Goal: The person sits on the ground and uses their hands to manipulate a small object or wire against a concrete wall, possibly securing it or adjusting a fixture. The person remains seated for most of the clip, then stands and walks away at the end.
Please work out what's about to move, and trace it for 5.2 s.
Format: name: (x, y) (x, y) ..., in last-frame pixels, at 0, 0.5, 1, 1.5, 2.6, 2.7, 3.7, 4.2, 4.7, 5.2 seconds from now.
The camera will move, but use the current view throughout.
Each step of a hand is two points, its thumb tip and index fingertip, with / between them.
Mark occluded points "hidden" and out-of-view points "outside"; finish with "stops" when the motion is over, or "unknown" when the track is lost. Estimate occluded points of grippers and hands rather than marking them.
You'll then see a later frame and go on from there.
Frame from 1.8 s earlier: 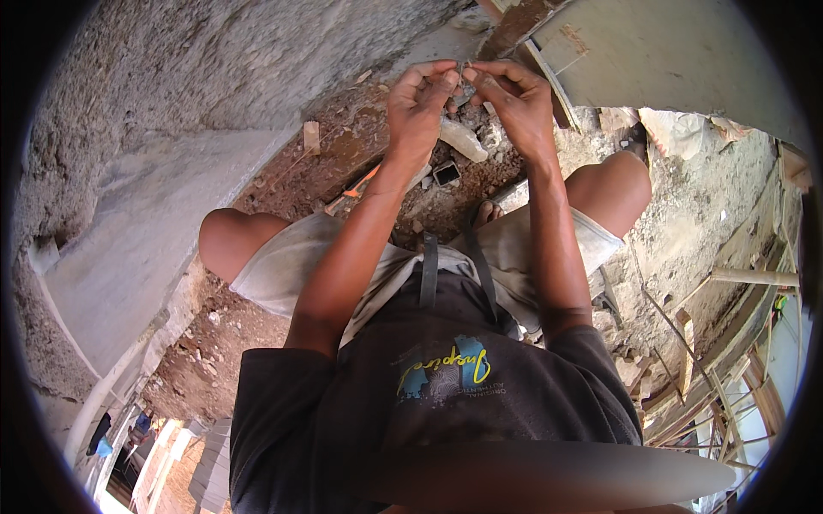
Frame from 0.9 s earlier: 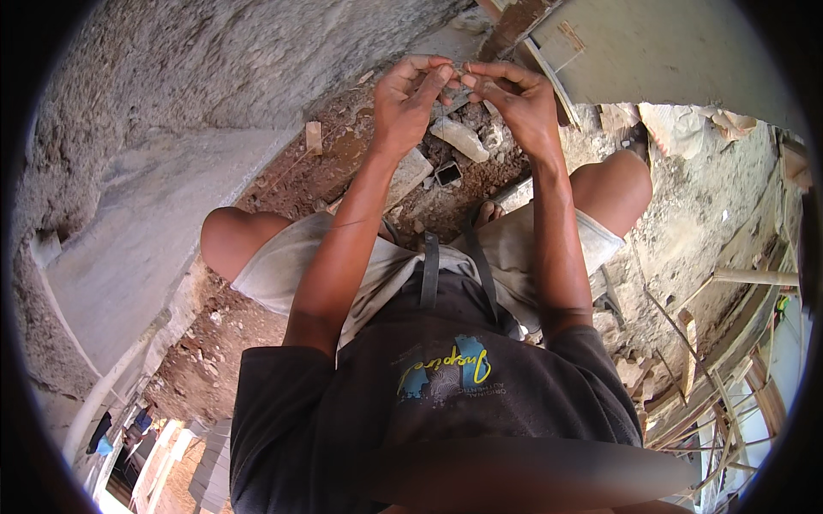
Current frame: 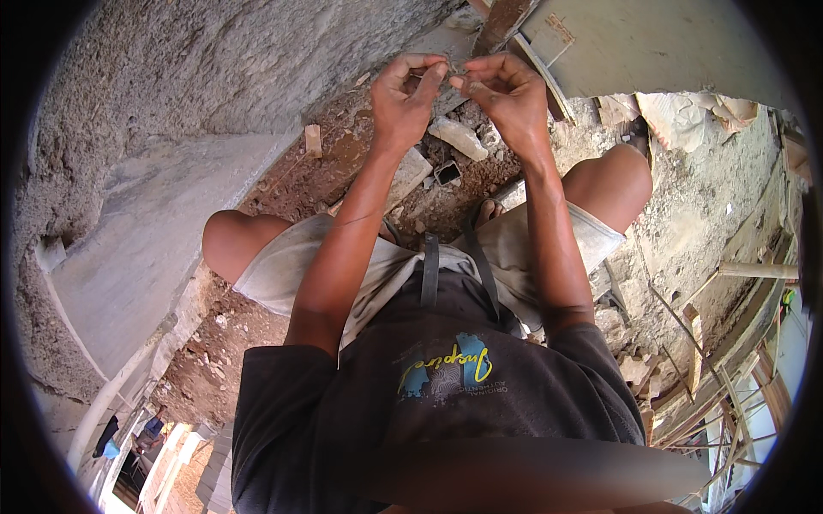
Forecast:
thin string line: (451, 68) (453, 70) (454, 71) (452, 71) (450, 78) (450, 78) (452, 76) (454, 76) (450, 86) (448, 82)
left hand: (440, 69)/(439, 61) (441, 72)/(441, 63) (442, 75)/(441, 67) (438, 75)/(441, 66) (437, 79)/(440, 71) (437, 79)/(440, 71) (440, 80)/(442, 73) (442, 80)/(444, 71) (432, 83)/(442, 89) (436, 84)/(437, 87)
right hand: (460, 86)/(468, 70) (458, 81)/(469, 67) (461, 84)/(469, 66) (455, 87)/(466, 68) (454, 94)/(463, 73) (455, 93)/(463, 72) (457, 87)/(465, 68) (455, 91)/(463, 71) (453, 97)/(463, 73) (454, 97)/(458, 85)

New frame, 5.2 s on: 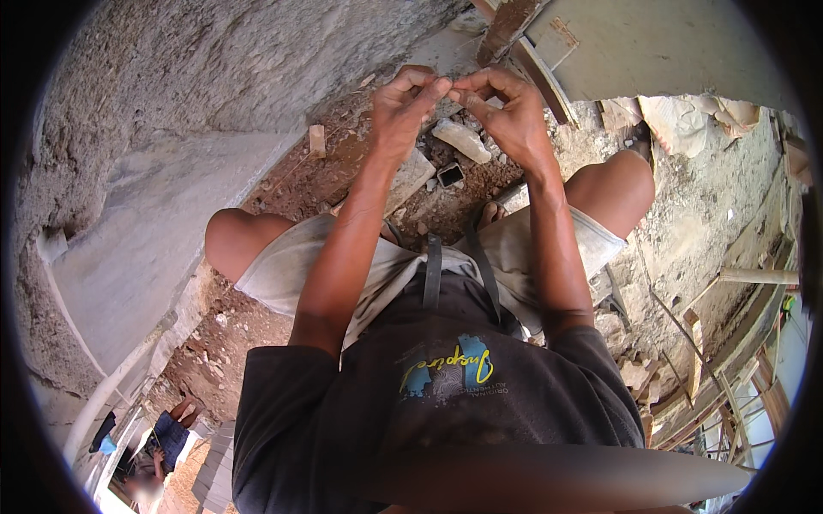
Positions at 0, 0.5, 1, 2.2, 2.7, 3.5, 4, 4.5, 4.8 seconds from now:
thin string line: (453, 84) (451, 77) (453, 74) (457, 73) (462, 68) (465, 72) (462, 74) (462, 84) (476, 98)
left hand: (441, 86)/(442, 89) (430, 79)/(437, 75) (437, 75)/(427, 65) (450, 72)/(453, 60) (449, 67)/(450, 56) (453, 73)/(446, 61) (452, 79)/(447, 58) (451, 93)/(454, 68) (463, 113)/(470, 100)
right hand: (458, 99)/(463, 87) (469, 86)/(467, 80) (468, 78)/(471, 71) (466, 85)/(463, 79) (476, 72)/(478, 71) (474, 71)/(478, 71) (471, 77)/(469, 69) (472, 85)/(470, 76) (486, 97)/(489, 93)

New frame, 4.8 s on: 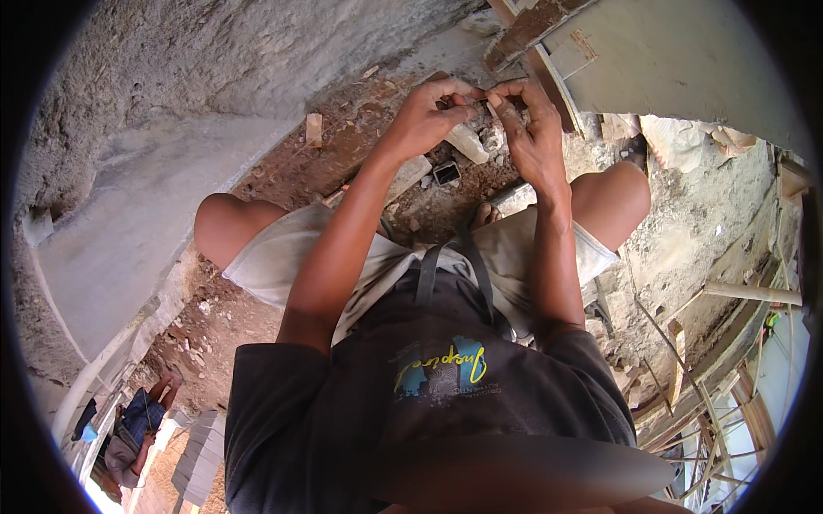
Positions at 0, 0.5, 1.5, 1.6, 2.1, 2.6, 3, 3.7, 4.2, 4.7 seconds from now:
thin string line: (484, 99) (505, 93) (512, 101) (509, 99) (510, 101) (502, 99) (515, 96) (512, 65) stops
left hand: (469, 113)/(476, 101) (492, 84)/(496, 89) (513, 85)/(517, 88) (508, 85)/(512, 87) (511, 78)/(520, 86) (499, 66)/(506, 71) (515, 79)/(518, 82) (505, 73)/(503, 64) (506, 68)/(503, 61) (507, 74)/(513, 79)
right hand: (495, 99)/(498, 95) (526, 95)/(527, 96) (515, 117)/(517, 116) (514, 115)/(516, 114) (511, 119)/(512, 117) (502, 118)/(505, 115) (515, 119)/(518, 117) (520, 64)/(521, 56) (521, 72)/(518, 61) (523, 83)/(521, 74)

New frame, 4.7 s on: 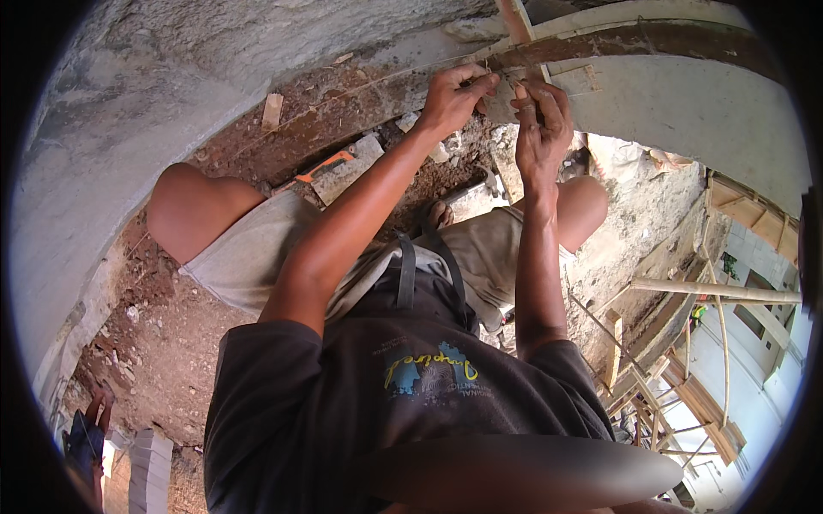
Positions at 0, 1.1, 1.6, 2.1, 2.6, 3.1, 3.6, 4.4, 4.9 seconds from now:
thin string line: (504, 80) (498, 83) (498, 83) (501, 84) (500, 82) (486, 117) (491, 105) (491, 81) (484, 85)
left hand: (498, 83)/(499, 88) (492, 90)/(488, 82) (492, 85)/(490, 83) (494, 85)/(500, 88) (495, 85)/(500, 86) (495, 97)/(497, 104) (493, 96)/(486, 97) (481, 60)/(474, 59) (467, 65)/(467, 64)
right hand: (519, 95)/(516, 87) (512, 87)/(510, 73) (507, 92)/(508, 80) (513, 86)/(510, 75) (509, 89)/(508, 75) (476, 139)/(472, 136) (497, 112)/(487, 101) (521, 112)/(509, 108) (521, 132)/(510, 126)

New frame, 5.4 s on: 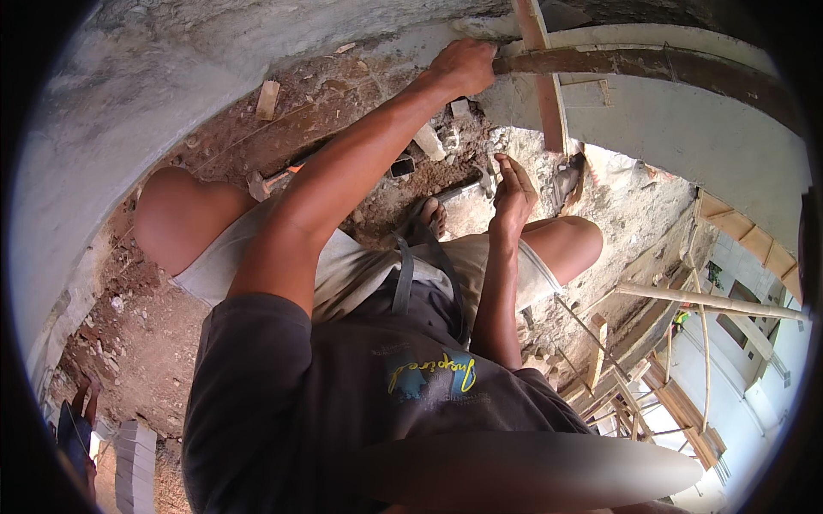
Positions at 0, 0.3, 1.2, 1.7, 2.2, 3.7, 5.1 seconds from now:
thin string line: (496, 96) (484, 94) (522, 37) (558, 37) (581, 33) (596, 77) (548, 63)
left hand: (483, 63)/(483, 57) (479, 70)/(481, 60) (519, 30)/(521, 29) (548, 42)/(541, 39) (573, 49)/(567, 42) (587, 88)/(578, 63) (549, 66)/(566, 42)
right hand: (508, 158)/(500, 152) (490, 152)/(487, 147) (519, 28)/(524, 30) (594, 22)/(594, 31) (645, 16)/(633, 7) (598, 75)/(601, 71) (544, 92)/(539, 73)

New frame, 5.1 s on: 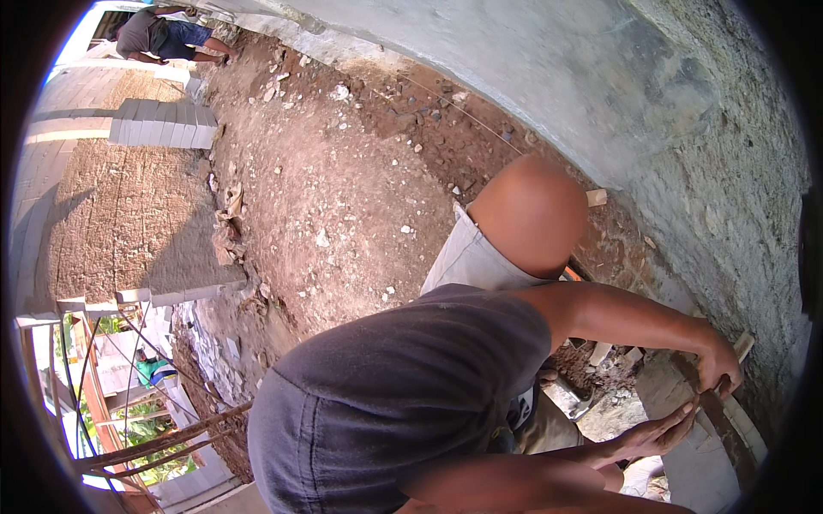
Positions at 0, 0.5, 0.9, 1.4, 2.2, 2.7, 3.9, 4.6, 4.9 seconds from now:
thin string line: (703, 396) (707, 389) (697, 385) (735, 385) (698, 413) (705, 406) (702, 405) (699, 408) (709, 392)
left hand: (698, 397)/(719, 396) (700, 397)/(708, 393) (710, 392)/(713, 387) (721, 391)/(724, 375) (699, 405)/(726, 385) (708, 412)/(719, 406) (702, 402)/(719, 393) (686, 423)/(699, 412) (705, 408)/(711, 396)
right hand: (690, 408)/(697, 396) (697, 406)/(704, 395) (683, 404)/(688, 390) (743, 408)/(752, 392) (696, 431)/(707, 430) (707, 418)/(715, 405) (693, 426)/(696, 418) (689, 430)/(697, 420) (702, 408)/(708, 397)

